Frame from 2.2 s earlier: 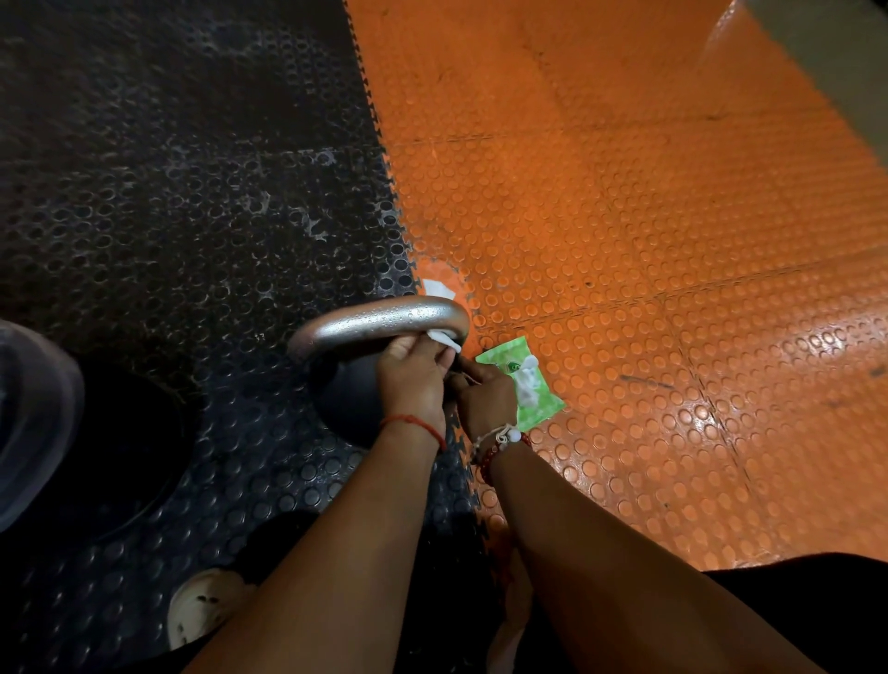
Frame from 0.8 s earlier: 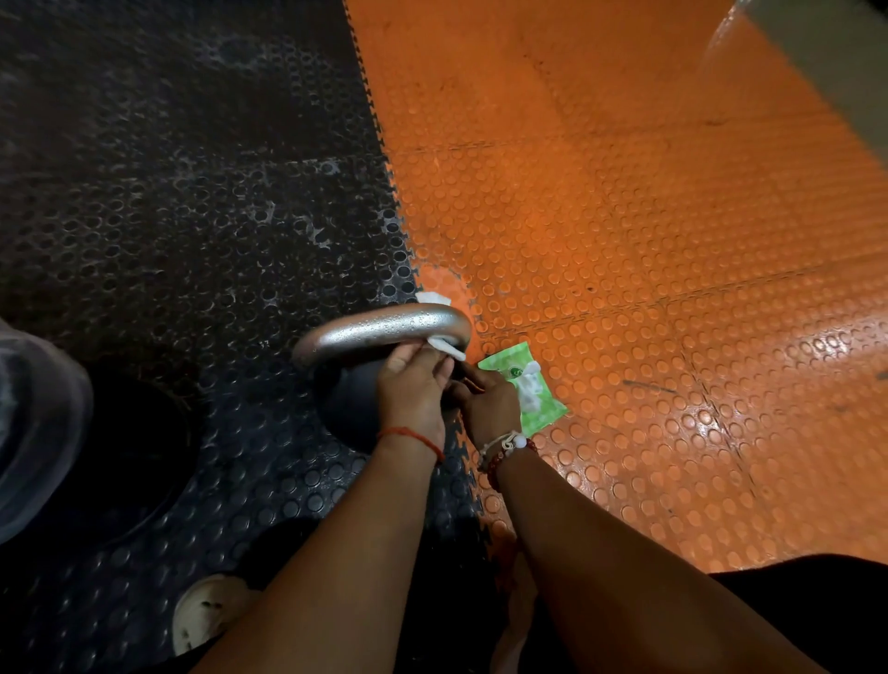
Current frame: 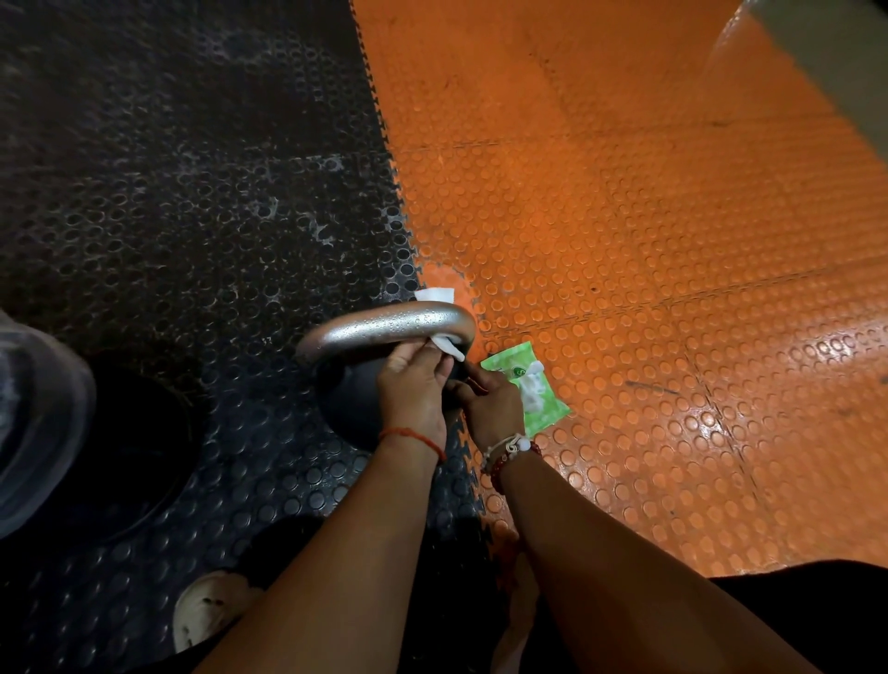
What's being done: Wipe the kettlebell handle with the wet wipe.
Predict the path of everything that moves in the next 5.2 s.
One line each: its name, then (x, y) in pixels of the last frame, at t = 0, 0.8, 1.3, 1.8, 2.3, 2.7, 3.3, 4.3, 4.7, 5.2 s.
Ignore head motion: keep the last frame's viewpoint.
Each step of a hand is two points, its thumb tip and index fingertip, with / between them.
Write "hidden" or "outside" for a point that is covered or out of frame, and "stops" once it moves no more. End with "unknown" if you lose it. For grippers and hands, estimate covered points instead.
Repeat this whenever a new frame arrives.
white wet wipe: (447, 345) (445, 315) (456, 306) (465, 309) (463, 310) (463, 315) (460, 309) (451, 312) stops
left hand: (440, 344)/(445, 329) (434, 339)/(445, 330) (429, 339)/(414, 317) (389, 406)/(371, 361) stops
right hand: (443, 383)/(449, 360) (477, 301)/(469, 297) (459, 292)/(440, 296) (476, 300)/(449, 305) (480, 302)/(450, 298) (474, 305)/(446, 301) (486, 314)/(457, 300) (475, 326)/(454, 307) (485, 321)/(466, 304) (481, 319)/(459, 305)

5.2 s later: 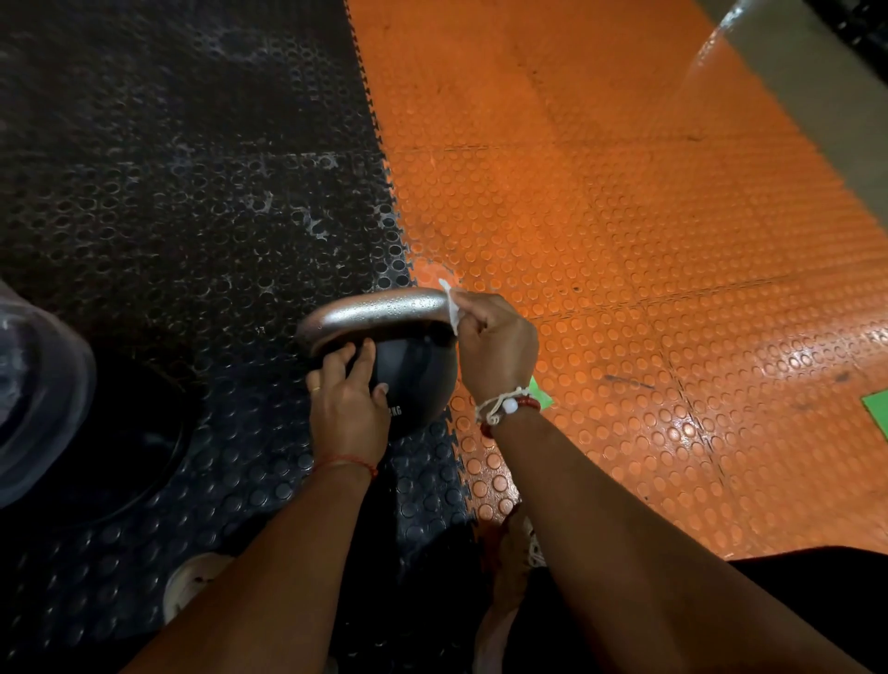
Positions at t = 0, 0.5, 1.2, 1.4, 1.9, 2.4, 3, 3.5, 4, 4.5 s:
white wet wipe: (450, 303) (443, 299) (453, 297) (453, 303) (453, 300) (438, 292) (445, 302) (450, 306) (439, 326) (435, 322)
left hand: (378, 390)/(365, 346) (377, 389)/(365, 346) (378, 391)/(366, 347) (378, 391)/(366, 347) (378, 390)/(365, 346) (378, 390)/(366, 347) (377, 393)/(366, 347) (376, 392)/(365, 345) (381, 387)/(367, 342) (440, 348)/(423, 352)
right hand: (472, 305)/(452, 293) (462, 308)/(442, 293) (459, 306)/(449, 308) (457, 310)/(450, 311) (459, 306)/(446, 309) (458, 295)/(440, 285) (454, 312)/(440, 297) (454, 311)/(444, 302) (467, 315)/(450, 301) (459, 315)/(464, 320)

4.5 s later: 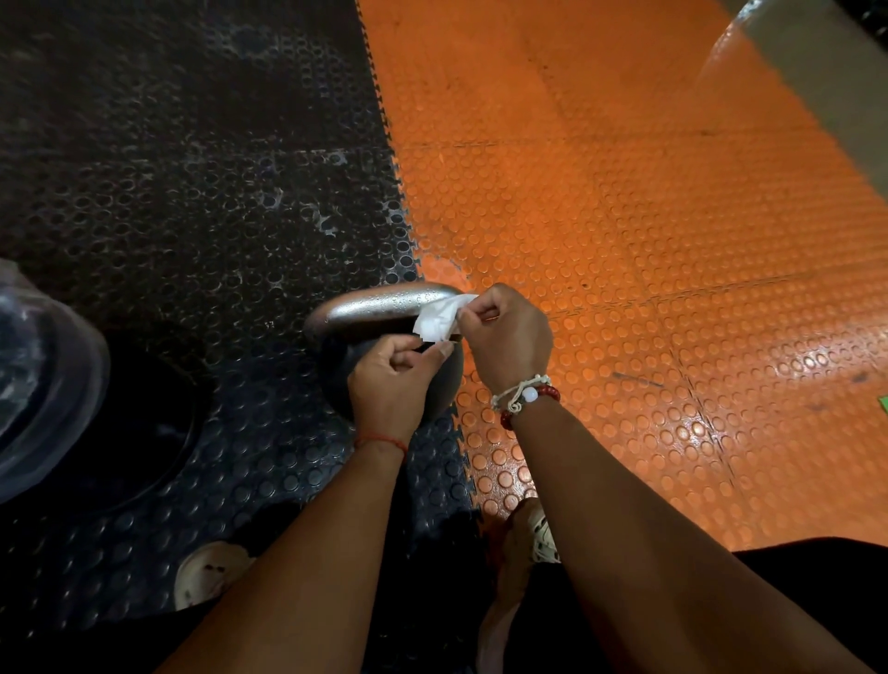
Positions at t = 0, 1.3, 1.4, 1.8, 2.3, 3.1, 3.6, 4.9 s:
left hand: (445, 343)/(429, 347) (438, 326)/(440, 309) (436, 324)/(438, 308) (435, 322)/(434, 308) (434, 318)/(428, 305) (437, 324)/(435, 312) (430, 321)/(427, 301) (432, 324)/(431, 314)
right hand: (464, 310)/(469, 315) (453, 356)/(454, 340) (452, 356)/(454, 340) (449, 356)/(451, 344) stops

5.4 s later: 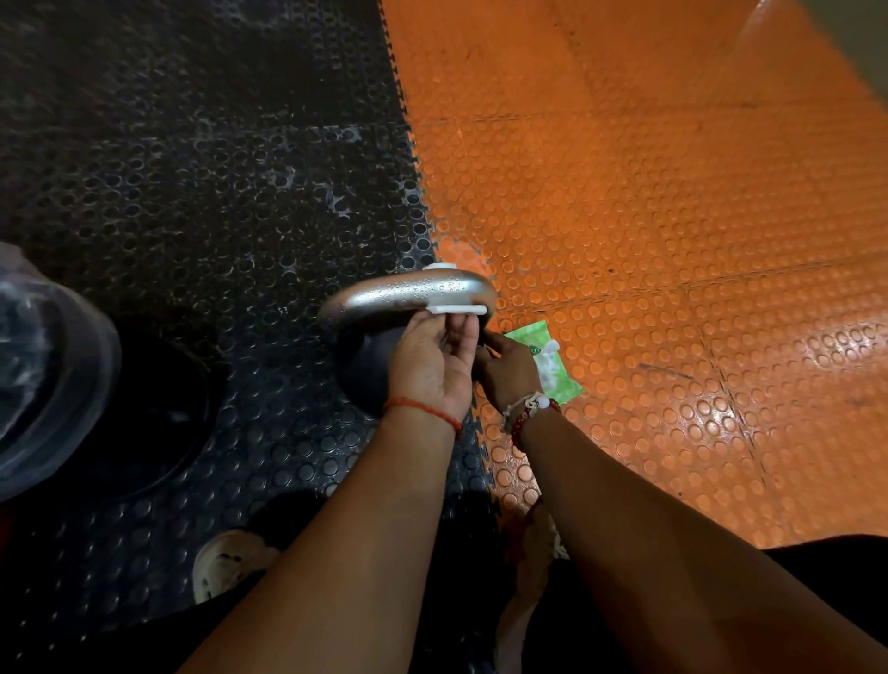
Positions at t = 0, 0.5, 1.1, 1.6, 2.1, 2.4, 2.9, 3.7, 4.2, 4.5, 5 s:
white wet wipe: (455, 308) (446, 310) (442, 309) (448, 283) (459, 265) (465, 269) (455, 272) (448, 268) (448, 274) stops
left hand: (452, 312)/(451, 304) (442, 307)/(438, 288) (427, 315)/(423, 304) (410, 327)/(409, 305) (352, 362)/(338, 358) (361, 344)/(332, 331) (360, 335)/(336, 326) stops
right hand: (468, 347)/(467, 333) (493, 245)/(483, 245) (463, 272)/(443, 277) (465, 264)/(436, 270) (474, 260)/(448, 267) (476, 265)/(456, 272) (471, 267)/(455, 272) (475, 269)/(448, 266) (480, 277)/(452, 269) (477, 278)/(449, 268) (468, 288)/(445, 280)

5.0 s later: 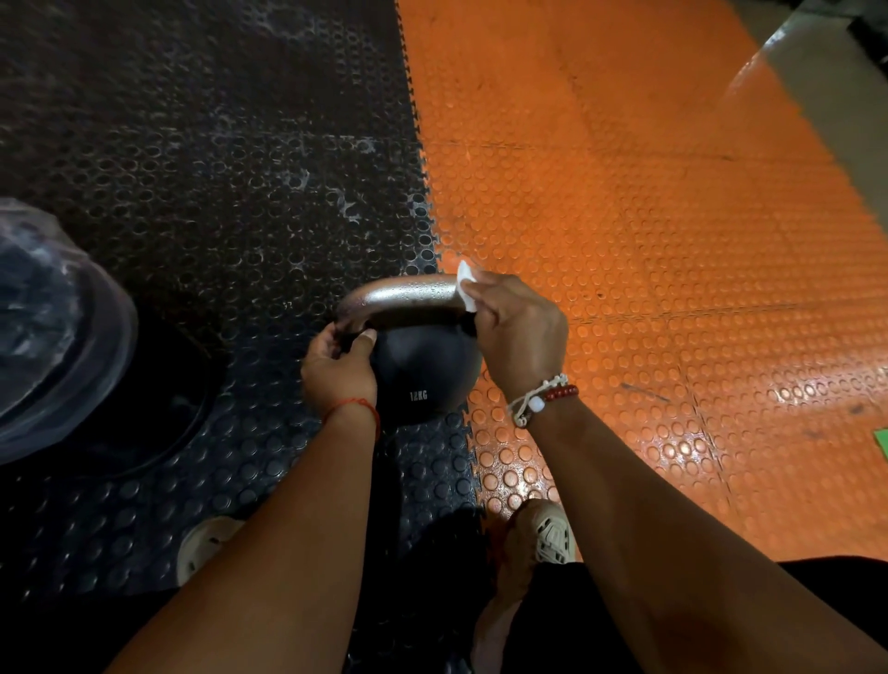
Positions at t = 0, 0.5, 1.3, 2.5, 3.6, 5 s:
white wet wipe: (465, 283) (451, 282) (456, 283) (445, 330) (450, 318) (445, 318)
right hand: (481, 293)/(461, 283) (457, 301)/(444, 289) (465, 298)/(448, 290) (458, 315)/(456, 313) (445, 321)/(450, 297) (443, 314)/(444, 295)

